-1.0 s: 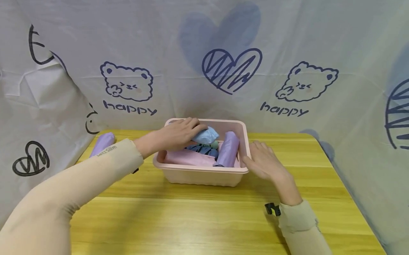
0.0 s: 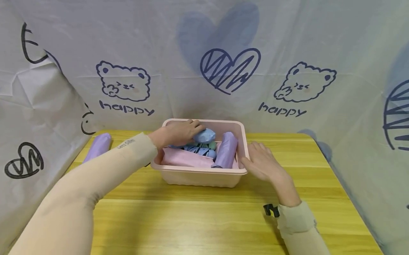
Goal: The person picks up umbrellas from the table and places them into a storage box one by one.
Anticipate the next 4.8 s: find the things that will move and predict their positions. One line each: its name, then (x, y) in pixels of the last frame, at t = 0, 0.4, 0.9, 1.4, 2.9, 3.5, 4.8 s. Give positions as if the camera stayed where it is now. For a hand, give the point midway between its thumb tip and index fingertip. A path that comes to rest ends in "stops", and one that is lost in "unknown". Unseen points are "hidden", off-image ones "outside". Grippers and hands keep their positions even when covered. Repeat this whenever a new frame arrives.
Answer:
left hand: (200, 134) (200, 134) (197, 134) (193, 136) (127, 124) (112, 133) (103, 147)

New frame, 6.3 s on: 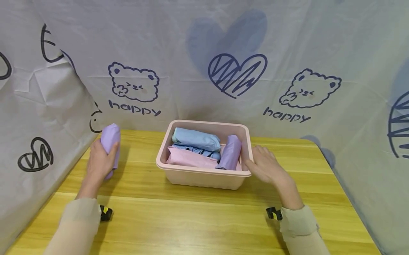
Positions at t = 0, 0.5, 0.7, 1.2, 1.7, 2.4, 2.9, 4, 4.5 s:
lavender folded umbrella: (111, 147) (114, 141) (117, 139) (135, 130) (162, 125) (194, 130) (203, 141) (197, 151) (197, 151)
left hand: (112, 140) (115, 132) (119, 130) (137, 123) (163, 122) (199, 128) (206, 140) (206, 149) (206, 149)

